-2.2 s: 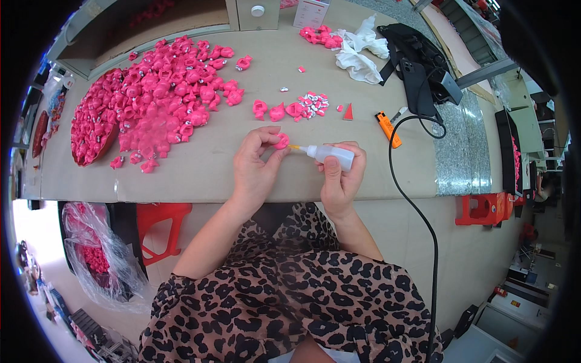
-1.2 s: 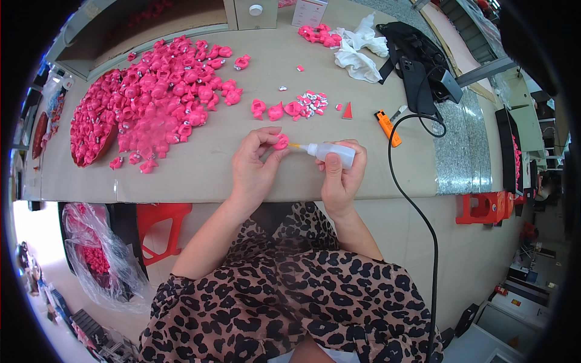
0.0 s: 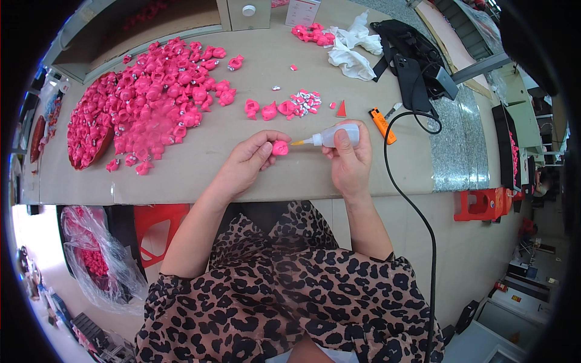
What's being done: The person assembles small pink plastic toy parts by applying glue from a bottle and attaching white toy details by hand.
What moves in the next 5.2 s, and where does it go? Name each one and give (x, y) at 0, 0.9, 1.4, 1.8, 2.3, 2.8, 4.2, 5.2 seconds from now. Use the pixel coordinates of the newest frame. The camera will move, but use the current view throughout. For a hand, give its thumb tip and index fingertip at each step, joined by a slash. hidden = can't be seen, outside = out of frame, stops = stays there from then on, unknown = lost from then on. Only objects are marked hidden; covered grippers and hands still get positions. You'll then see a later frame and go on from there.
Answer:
glue bottle with yellow nozzle: (335, 136) (333, 139) (333, 141) (333, 143) (333, 146) (329, 150) (340, 140) (340, 140)
pink plastic toy body: (280, 148) (280, 149) (281, 148) (280, 147) (278, 146) (276, 148) (286, 146) (283, 159)
small white and pink toy detail: (332, 105) (332, 105) (332, 105) (332, 105) (332, 105) (332, 105) (331, 106) (298, 158)
left hand: (274, 145)/(288, 142) (276, 147)/(287, 142) (276, 151)/(287, 140) (276, 151)/(285, 140) (281, 156)/(278, 141) (280, 158)/(272, 145) (281, 146)/(281, 139) (283, 162)/(285, 151)

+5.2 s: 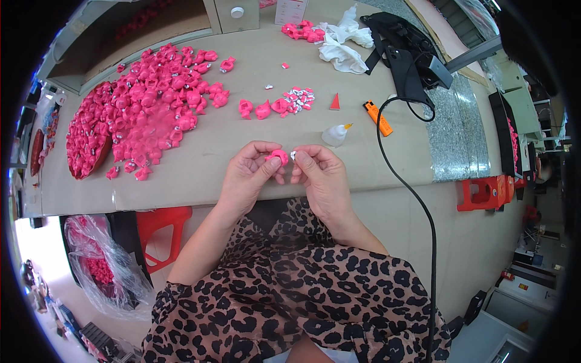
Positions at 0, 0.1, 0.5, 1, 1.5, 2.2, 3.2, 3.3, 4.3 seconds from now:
left hand: (278, 160)/(281, 149) (279, 161)/(281, 149) (280, 163)/(283, 150) (282, 162)/(284, 153) (284, 159)/(292, 151) (284, 154)/(298, 159) stops
right hand: (303, 155)/(297, 151) (301, 156)/(295, 152) (298, 157)/(293, 155) (296, 156)/(289, 160) (301, 154)/(287, 155) (296, 153)/(288, 161) stops

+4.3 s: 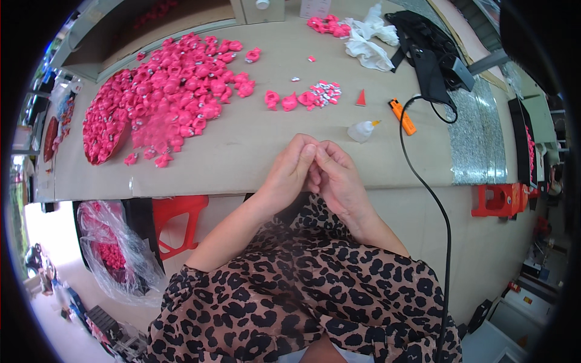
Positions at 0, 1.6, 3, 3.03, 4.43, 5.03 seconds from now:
left hand: (312, 145)/(319, 153) (315, 147)/(320, 155) (300, 165)/(311, 142) (300, 165)/(311, 142) (294, 167)/(309, 152) (295, 166)/(309, 150)
right hand: (321, 148)/(314, 155) (323, 147)/(317, 157) (317, 154)/(312, 167) (316, 154)/(312, 167) (308, 165)/(307, 162) (307, 165)/(307, 161)

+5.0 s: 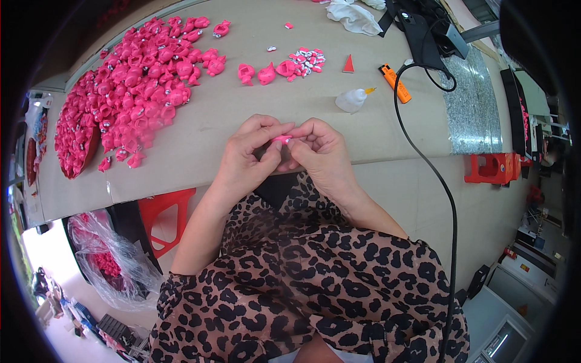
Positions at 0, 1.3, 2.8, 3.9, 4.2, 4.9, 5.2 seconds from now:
glue bottle with yellow nozzle: (351, 100) (351, 100) (356, 94) (330, 125) (329, 125) (329, 125) (332, 122)
pink plastic toy body: (246, 74) (246, 74) (270, 109) (271, 114) stops
left hand: (279, 145)/(293, 125) (274, 126)/(287, 127) (277, 118)/(273, 108) (277, 122)/(268, 114) stops
right hand: (291, 143)/(292, 139) (295, 146)/(293, 141) (367, 95)/(360, 85) (326, 129)/(335, 115) (324, 128)/(335, 116) (325, 128)/(334, 115) (329, 125)/(338, 112)

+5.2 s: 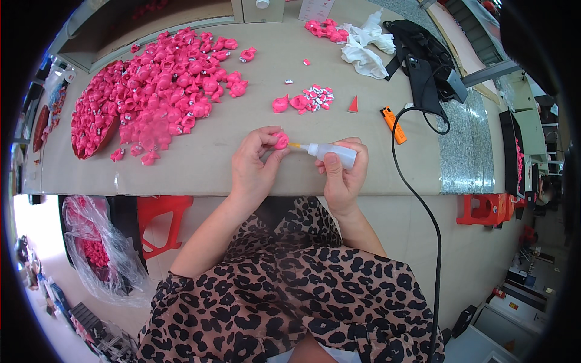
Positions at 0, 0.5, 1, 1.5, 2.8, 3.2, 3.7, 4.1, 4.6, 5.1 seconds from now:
glue bottle with yellow nozzle: (333, 154) (336, 152) (344, 136) (341, 139) (340, 142) (340, 143) (340, 145) (340, 146) (343, 148) (339, 152)
left hand: (285, 150)/(278, 141) (286, 152)/(279, 142) (278, 143)/(290, 140) (277, 140)/(289, 146) (279, 145)/(292, 142) (279, 146)/(292, 143) (279, 144)/(291, 141) (280, 145)/(290, 139) (285, 156)/(279, 143) (284, 157)/(277, 146)
right hand: (330, 157)/(339, 147) (335, 153)/(341, 145) (353, 131)/(349, 129) (344, 134)/(344, 133) (339, 139)/(345, 136) (339, 140)/(345, 136) (340, 142)/(346, 139) (340, 142)/(346, 139) (347, 143)/(347, 144) (341, 147)/(344, 146)

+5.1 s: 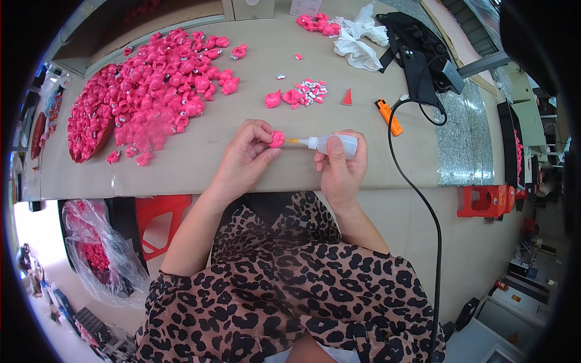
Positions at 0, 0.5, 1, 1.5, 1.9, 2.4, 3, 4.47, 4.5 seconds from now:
glue bottle with yellow nozzle: (333, 145) (346, 124) (362, 126) stops
small white and pink toy detail: hidden hidden hidden hidden hidden (288, 119) (288, 142) stops
left hand: (278, 152)/(271, 141) (278, 148)/(274, 138) (274, 141)/(274, 138) (270, 140)/(277, 130) (270, 140)/(276, 132) (267, 138)/(273, 131) (276, 141)/(278, 133) (283, 137)/(298, 139) (283, 137)/(298, 140)
right hand: (334, 140)/(338, 139) (350, 122)/(352, 122) (355, 129)/(372, 119) (306, 116)/(304, 108) (300, 108)/(302, 104) (298, 123)/(299, 119) (298, 140)/(294, 141) (299, 134)/(288, 144) (298, 134)/(288, 145)

